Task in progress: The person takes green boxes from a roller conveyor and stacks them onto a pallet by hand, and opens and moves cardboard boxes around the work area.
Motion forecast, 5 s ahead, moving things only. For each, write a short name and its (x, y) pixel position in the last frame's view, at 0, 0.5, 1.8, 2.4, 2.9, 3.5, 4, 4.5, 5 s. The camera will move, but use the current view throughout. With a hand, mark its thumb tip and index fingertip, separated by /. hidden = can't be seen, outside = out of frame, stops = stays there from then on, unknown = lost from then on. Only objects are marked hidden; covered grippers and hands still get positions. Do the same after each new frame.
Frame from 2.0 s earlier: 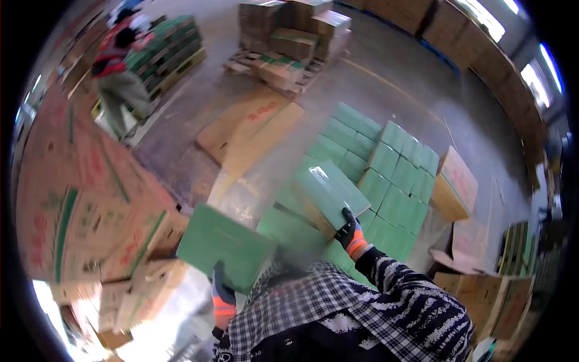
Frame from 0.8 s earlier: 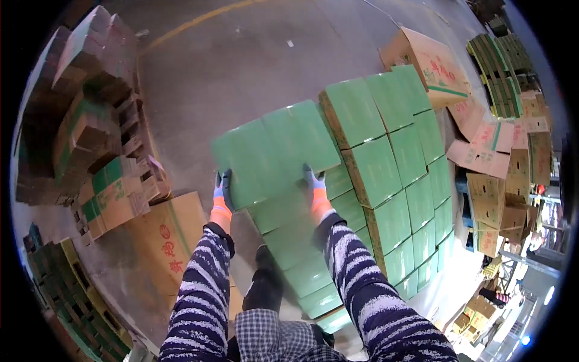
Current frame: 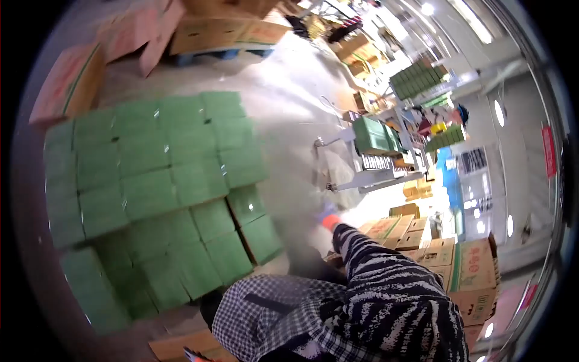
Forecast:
green box: (369, 136) (385, 130) (219, 261) (137, 312) (125, 300) stops
green box: (391, 138) (391, 138) (275, 158) (112, 268) (105, 258) stops
green box: hidden hidden hidden hidden hidden (384, 140) (384, 140) (382, 136) (357, 154)
green box: hidden hidden hidden hidden hidden hidden hidden (409, 136) (389, 139)
left hand: (182, 345)/(184, 342) (301, 178)/(292, 171) (240, 284)/(224, 281) (156, 323)/(153, 320) (159, 313)/(159, 314) (243, 298)/(233, 296) (255, 292)/(246, 289) (330, 177)/(322, 174) (361, 152)/(349, 146)
right hand: (312, 212)/(322, 200) (374, 153)/(380, 140) (312, 165)/(304, 164) (129, 245)/(126, 233) (186, 226)/(182, 222) (258, 240)/(268, 235) (318, 183)/(322, 170) (387, 139)/(397, 135) (395, 148)/(391, 149)

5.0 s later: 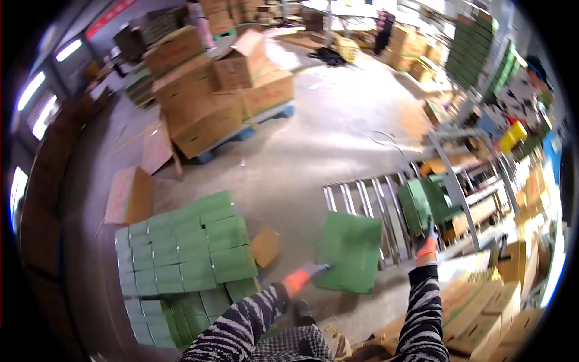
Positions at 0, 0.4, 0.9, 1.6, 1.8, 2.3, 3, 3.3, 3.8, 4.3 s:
green box: (349, 252) (275, 282) (185, 333) (188, 339) (188, 338) (186, 334) stops
green box: (418, 205) (378, 220) (186, 307) (181, 311) stops
green box: hidden hidden hidden hidden hidden (314, 259) (418, 202) (414, 218) (340, 262) (236, 301)
green box: hidden hidden hidden hidden hidden hidden hidden hidden (414, 208) (366, 217)
left hand: (327, 264)/(320, 251) (254, 304)/(255, 292) (180, 346)/(182, 342) (192, 346)/(192, 346) (194, 345)/(193, 345) (203, 353)/(206, 352) (269, 288)/(270, 284) (318, 249)/(316, 239) (321, 283)/(308, 265) (239, 329)/(237, 319)
right hand: (429, 220)/(428, 219) (391, 238)/(382, 232) (189, 305)/(192, 293) (178, 306)/(173, 298) (177, 308)/(169, 301) (241, 323)/(241, 313) (397, 227)/(414, 208) (391, 258)/(395, 242) (424, 227)/(415, 224) (372, 242)/(366, 240)

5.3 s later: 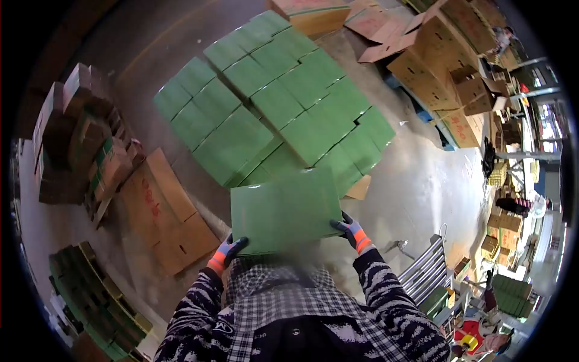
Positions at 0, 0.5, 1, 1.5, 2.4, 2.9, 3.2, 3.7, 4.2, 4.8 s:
green box: (260, 220) (249, 206) (252, 190) stops
green box: (312, 205) (288, 184) (274, 166) stops
green box: hidden hidden hidden (442, 290) (442, 290) (419, 289) (408, 278) (323, 259) (281, 237) (279, 219)
green box: hidden hidden hidden hidden (438, 307) (438, 307) (437, 302) (381, 253) (309, 211) (303, 196)
left hand: (245, 238)/(245, 231) (246, 223)/(244, 220) (253, 205)/(245, 201) (237, 211)/(234, 204) (342, 239)/(340, 230) (405, 286)/(406, 265) (389, 278)/(384, 261) (306, 274)/(301, 261) (279, 254)/(274, 249) (277, 230)/(270, 229)
right hand: (334, 222)/(336, 211) (309, 189)/(309, 182) (294, 169)/(294, 158) (314, 221)/(320, 214) (422, 275)/(437, 280) (417, 306)/(418, 310) (429, 309)/(428, 300) (390, 266)/(394, 254) (323, 214)/(323, 203) (319, 203)/(327, 194)

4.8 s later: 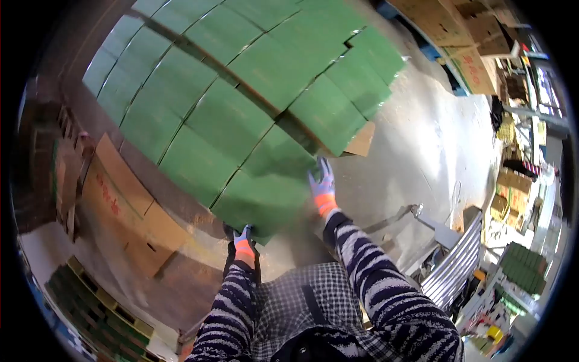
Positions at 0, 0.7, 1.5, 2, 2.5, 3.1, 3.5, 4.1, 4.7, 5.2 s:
green box: hidden hidden (473, 320) (473, 320) (473, 320) (479, 297) (465, 269) (470, 269) (121, 219) (42, 105)
green box: hidden hidden hidden hidden hidden hidden (475, 304) (486, 298) (405, 7) (76, 22)

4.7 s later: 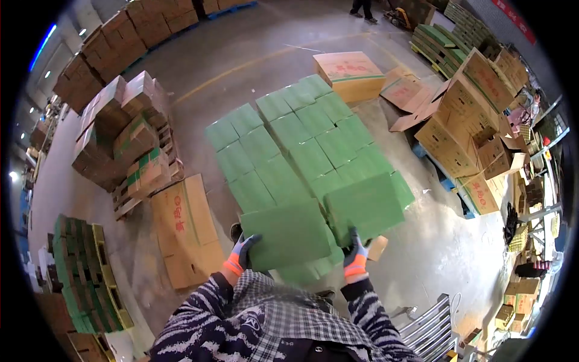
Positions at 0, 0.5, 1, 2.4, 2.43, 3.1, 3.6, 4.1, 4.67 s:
green box: (285, 235) (204, 153) (220, 124) hidden hidden hidden hidden hidden hidden
green box: (364, 208) (250, 127) (251, 99) hidden hidden hidden hidden hidden hidden
large printed cardboard box: (349, 75) (349, 75) (349, 75) (349, 75) (349, 75) (357, 44) (415, 22) (472, 37) (489, 72)
left hand: (257, 237)/(258, 231) (184, 146)/(187, 146) (202, 117)/(205, 119) (303, 42)/(303, 43) (306, 43)/(306, 44) (352, 22)/(353, 24) outside (459, 17)/(462, 14) (463, 62)/(465, 59)
right hand: (356, 238)/(361, 232) (242, 143)/(257, 142) (241, 107)/(252, 108) (321, 61)/(331, 70) (324, 63)/(334, 72) (342, 52)/(341, 58) (378, 33)/(383, 38) (456, 56)/(457, 61) (441, 89)/(446, 95)

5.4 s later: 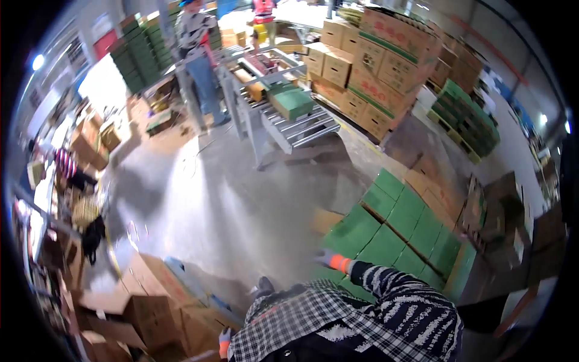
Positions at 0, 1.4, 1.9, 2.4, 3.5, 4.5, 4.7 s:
green box: (293, 102) (347, 133) (414, 144) (464, 178) (471, 218) (453, 238) (461, 237)
green box: hidden (285, 103) (381, 120) (440, 170) (454, 213) (420, 267) (420, 267)
left hand: (230, 323)/(227, 320) (286, 90)/(290, 99) (383, 107)/(386, 117) (450, 155)/(447, 160) (472, 202)/(465, 205) (460, 214)/(455, 216) (477, 213)/(473, 216)
right hand: (315, 261)/(312, 253) (341, 168)/(355, 173) (404, 167)/(412, 178) (452, 187)/(453, 202) (464, 215)/(457, 226) (446, 228)/(445, 238) (462, 221)/(461, 231)

